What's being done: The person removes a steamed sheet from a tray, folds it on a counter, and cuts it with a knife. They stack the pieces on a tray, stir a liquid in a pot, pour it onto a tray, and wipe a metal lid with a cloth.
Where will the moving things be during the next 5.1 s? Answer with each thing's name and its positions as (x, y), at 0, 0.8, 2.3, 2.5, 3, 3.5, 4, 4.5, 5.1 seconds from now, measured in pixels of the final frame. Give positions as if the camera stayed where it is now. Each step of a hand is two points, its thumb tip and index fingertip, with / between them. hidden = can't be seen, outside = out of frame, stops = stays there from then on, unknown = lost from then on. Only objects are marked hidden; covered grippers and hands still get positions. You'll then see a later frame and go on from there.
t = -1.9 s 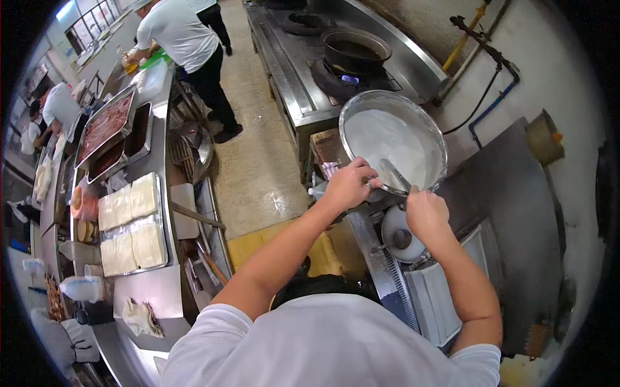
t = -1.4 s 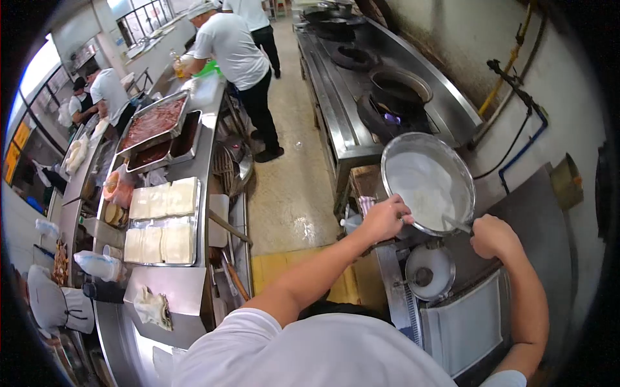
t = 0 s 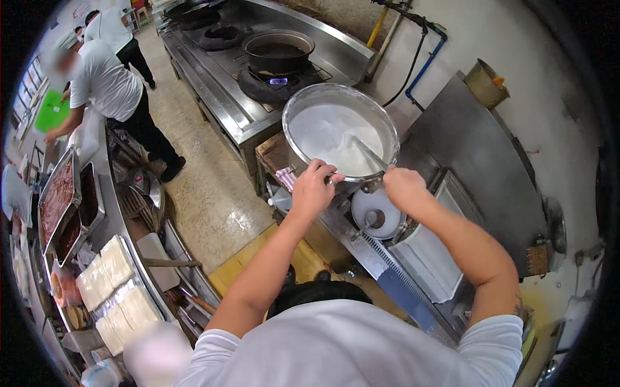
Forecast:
metal spatula with wooden handle: (375, 158) (370, 166) (408, 134) (378, 93) (328, 81) (286, 92) (277, 125) (278, 130) (302, 164)
small metal measuring cup with handle: (374, 219) (374, 219) (374, 219) (374, 218) (380, 211) (378, 117) (350, 116) (332, 138) (391, 148)
left hand: (340, 176)/(334, 170) (346, 176)/(336, 172) (418, 134)/(429, 135) (394, 101)/(400, 96) (338, 70)/(340, 64) (294, 78)/(294, 72) (294, 110)/(300, 104) (298, 114)/(300, 106) (338, 192)/(335, 186)
right hand: (393, 186)/(394, 178) (394, 183)/(400, 195) (374, 227)/(377, 231) (367, 224)/(373, 234) (379, 224)/(377, 222) (388, 128)/(387, 133) (360, 127)/(360, 128) (346, 144)/(346, 147) (408, 164)/(407, 169)

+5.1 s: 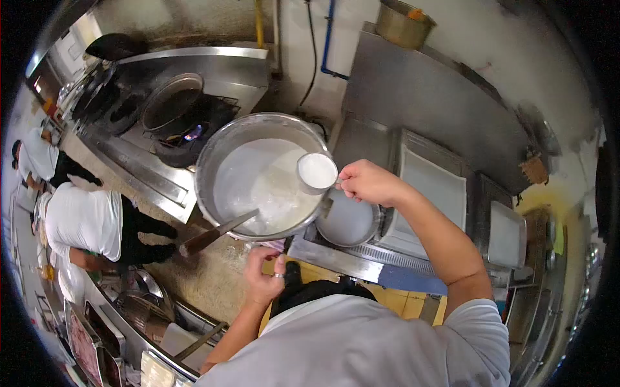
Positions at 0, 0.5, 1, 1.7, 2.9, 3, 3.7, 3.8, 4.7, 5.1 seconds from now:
small metal measuring cup with handle: (317, 172) (437, 202) (447, 205) (444, 218) (473, 199) (473, 200) (478, 209) (480, 212) (460, 199) (395, 212)
left hand: (281, 257)/(274, 253) (389, 251)/(391, 243) (404, 254)/(405, 248) (379, 255)/(381, 248) (430, 204)/(416, 187) (430, 199)/(417, 180) (455, 197)/(446, 178) (461, 197)/(452, 179) (427, 217)/(430, 210) (342, 229)/(340, 224)
right hand: (341, 187)/(343, 193) (445, 217)/(445, 222) (450, 219)/(447, 221) (448, 232)/(447, 233) (470, 224)/(470, 213) (470, 226)/(470, 214) (475, 235)/(475, 223) (478, 238)/(477, 226) (463, 226)/(462, 211) (404, 238)/(396, 229)

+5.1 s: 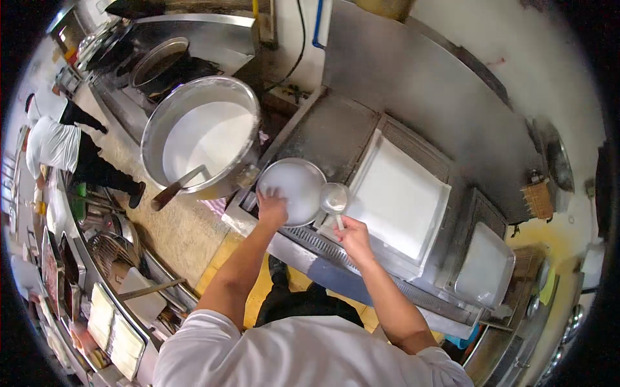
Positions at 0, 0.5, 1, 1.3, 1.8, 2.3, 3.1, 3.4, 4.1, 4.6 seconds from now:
small metal measuring cup with handle: (334, 199) (291, 195) (282, 202) stops
stainless steel steamer lid: hidden (170, 386) (170, 386) (170, 386) (170, 386) outside (164, 365) (246, 327) (437, 230) (411, 195)
crumpled cream rag: hidden outside outside outside outside outside (159, 383) (232, 358) (459, 217) (432, 177)
left hand: (283, 207)/(284, 201) (266, 239)/(264, 228) (242, 296)/(235, 288) (209, 342)/(200, 336) outside outside outside outside (352, 260)/(348, 239) (330, 212)/(328, 196)
right hand: (337, 232)/(331, 220) (291, 219)/(293, 218) (255, 277)/(259, 269) (215, 338)/(215, 328) outside outside outside (267, 373)/(261, 373) (464, 228)/(473, 224) (437, 184)/(447, 185)

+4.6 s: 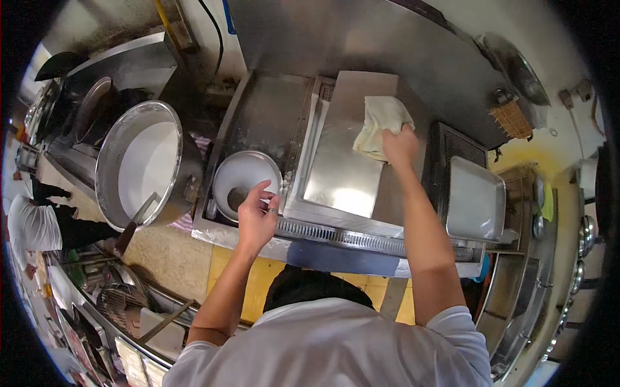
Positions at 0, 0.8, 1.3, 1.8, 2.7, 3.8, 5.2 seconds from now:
stainless steel steamer lid: (366, 150) (353, 149) (352, 152) (351, 164) stops
crumpled cream rag: (382, 126) (364, 127) stops
white steaming cloth: outside outside outside outside outside outside (419, 325)
left hand: (276, 198)/(269, 182) (273, 197)/(266, 182) (290, 209)/(284, 192) (316, 279)/(304, 267) outside outside (427, 348)/(435, 341)
right hand: (388, 132)/(401, 130) (367, 128)/(381, 127) (363, 129)/(377, 126) (333, 263)/(332, 249) outside/(307, 386) outside (456, 321)/(454, 310)

